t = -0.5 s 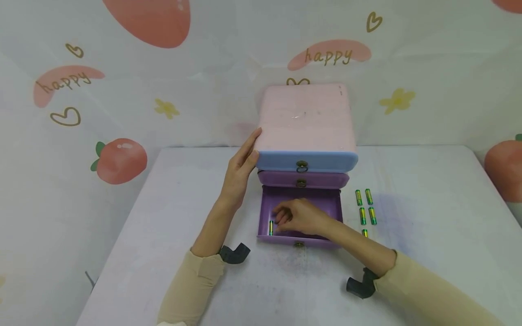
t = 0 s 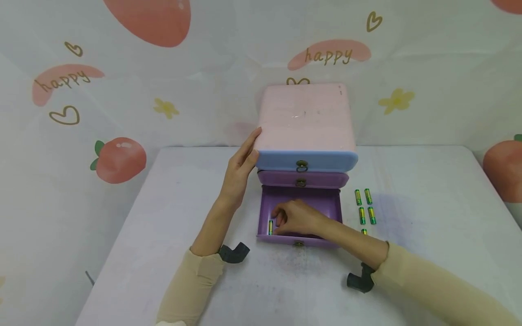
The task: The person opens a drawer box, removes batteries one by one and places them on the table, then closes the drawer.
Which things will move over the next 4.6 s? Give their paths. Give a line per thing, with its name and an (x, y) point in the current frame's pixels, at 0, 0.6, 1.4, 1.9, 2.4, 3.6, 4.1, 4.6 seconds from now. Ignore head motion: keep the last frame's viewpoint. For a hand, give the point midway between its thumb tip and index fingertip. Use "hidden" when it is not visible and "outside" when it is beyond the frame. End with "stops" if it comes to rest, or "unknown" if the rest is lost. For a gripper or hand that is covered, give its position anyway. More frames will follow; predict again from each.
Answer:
green and yellow battery: (271, 226) (271, 226) (271, 226) (271, 225) (270, 224) (271, 224) (279, 219) (289, 218)
right hand: (271, 229) (271, 229) (270, 230) (269, 229) (269, 227) (269, 228) (276, 222) (286, 222)

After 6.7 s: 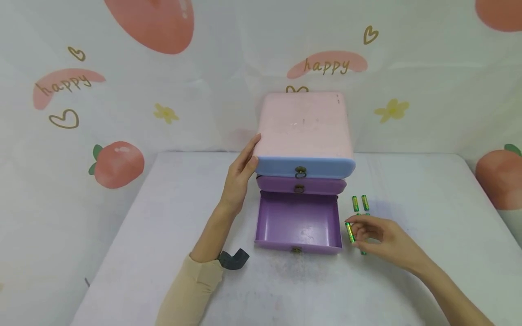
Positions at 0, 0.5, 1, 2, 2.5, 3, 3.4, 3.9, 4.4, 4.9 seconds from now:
green and yellow battery: (351, 233) (363, 236) (376, 241) (374, 245) stops
right hand: (350, 236) (365, 239) (377, 243) (375, 247) (373, 247) (374, 246) (377, 244) (365, 247) (344, 255) (326, 261)

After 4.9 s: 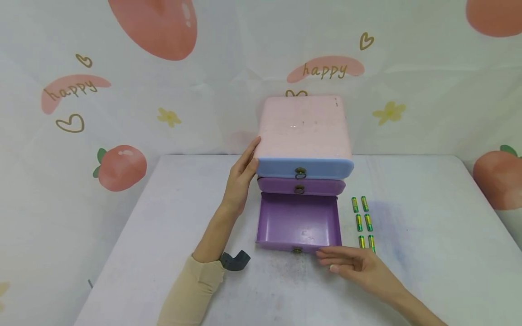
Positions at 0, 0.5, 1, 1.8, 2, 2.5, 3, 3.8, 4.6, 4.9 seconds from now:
purple plastic drawer with ring pull: (299, 223) (299, 223) (299, 223) (297, 221) (297, 221) (297, 220) (301, 216) (300, 211) (300, 204) (300, 203)
right hand: (326, 260) (313, 263) (306, 262) (293, 260) (288, 258) (285, 256) (290, 246) (291, 235) (291, 221) (291, 217)

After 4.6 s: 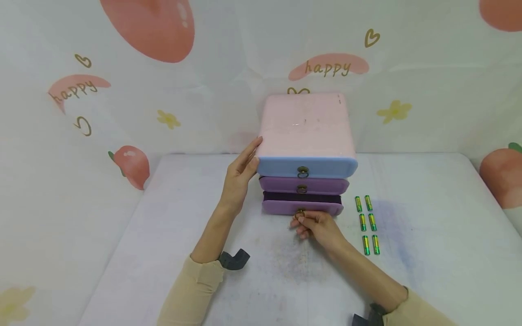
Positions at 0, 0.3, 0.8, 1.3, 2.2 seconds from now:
right hand: (294, 221) (294, 217) (295, 211) (295, 208) unknown

